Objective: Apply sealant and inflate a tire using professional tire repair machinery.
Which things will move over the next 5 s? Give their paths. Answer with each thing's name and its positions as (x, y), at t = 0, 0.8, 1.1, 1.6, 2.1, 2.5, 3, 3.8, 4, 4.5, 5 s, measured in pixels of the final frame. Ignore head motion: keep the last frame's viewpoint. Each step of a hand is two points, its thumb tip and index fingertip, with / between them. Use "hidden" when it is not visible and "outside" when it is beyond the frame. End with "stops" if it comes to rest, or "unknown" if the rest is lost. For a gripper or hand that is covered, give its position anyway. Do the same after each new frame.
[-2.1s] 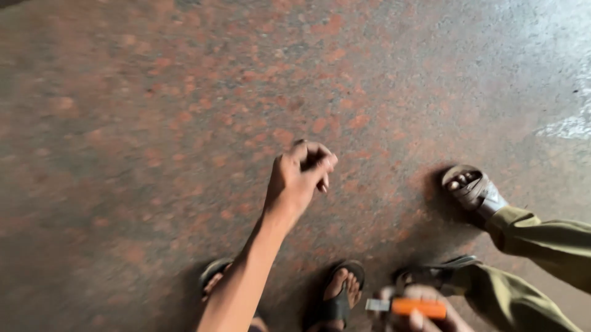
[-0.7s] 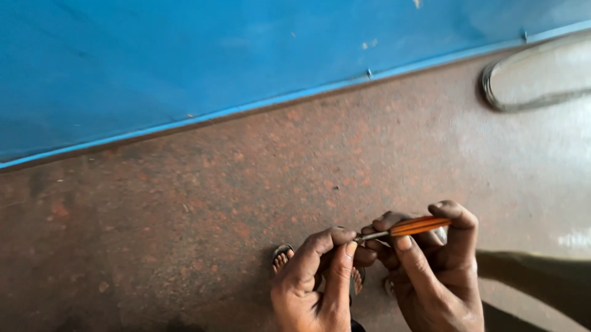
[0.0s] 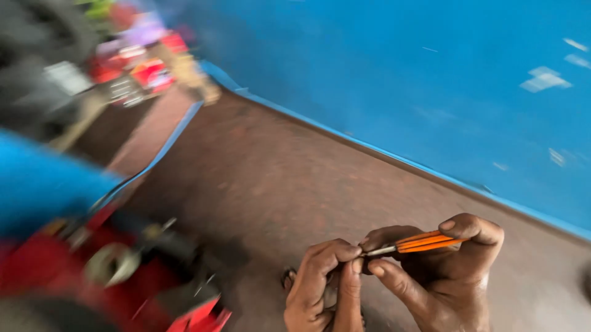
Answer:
orange-handled valve core tool: (417, 243) outside outside outside outside outside outside hidden hidden hidden hidden
small metal valve core: (361, 255) outside outside outside outside outside hidden hidden hidden hidden hidden
left hand: (354, 259)/(355, 254) outside outside outside outside outside outside outside outside outside outside
right hand: (383, 262)/(444, 228) outside outside outside outside outside outside outside outside outside outside

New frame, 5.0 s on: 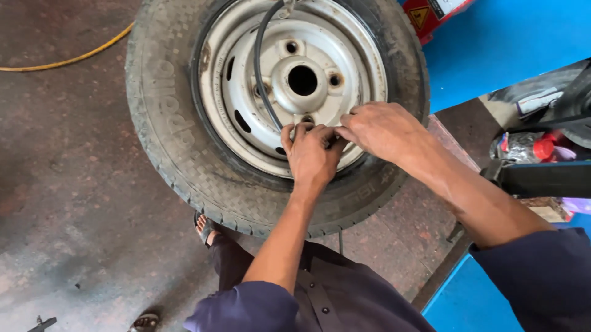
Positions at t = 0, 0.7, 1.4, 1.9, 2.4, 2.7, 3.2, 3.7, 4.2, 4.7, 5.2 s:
right hand: (343, 133)/(349, 125) (339, 135)/(357, 130) (343, 136)/(356, 131) (356, 139)/(350, 134) (343, 139)/(359, 131) (349, 136)/(353, 131) (342, 140)/(356, 131) (342, 143)/(357, 142) (351, 137)/(352, 132) (357, 139)/(359, 140) (356, 133)/(357, 134)

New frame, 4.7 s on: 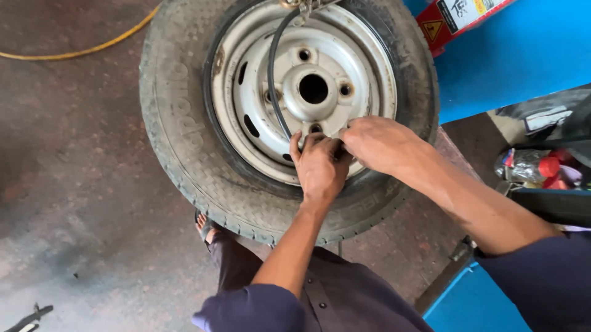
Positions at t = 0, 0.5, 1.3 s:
left hand: (349, 154)/(343, 151) (342, 158)/(336, 146) (331, 157)/(333, 154)
right hand: (360, 148)/(362, 149) (359, 142)/(360, 144) (351, 151)/(336, 134)

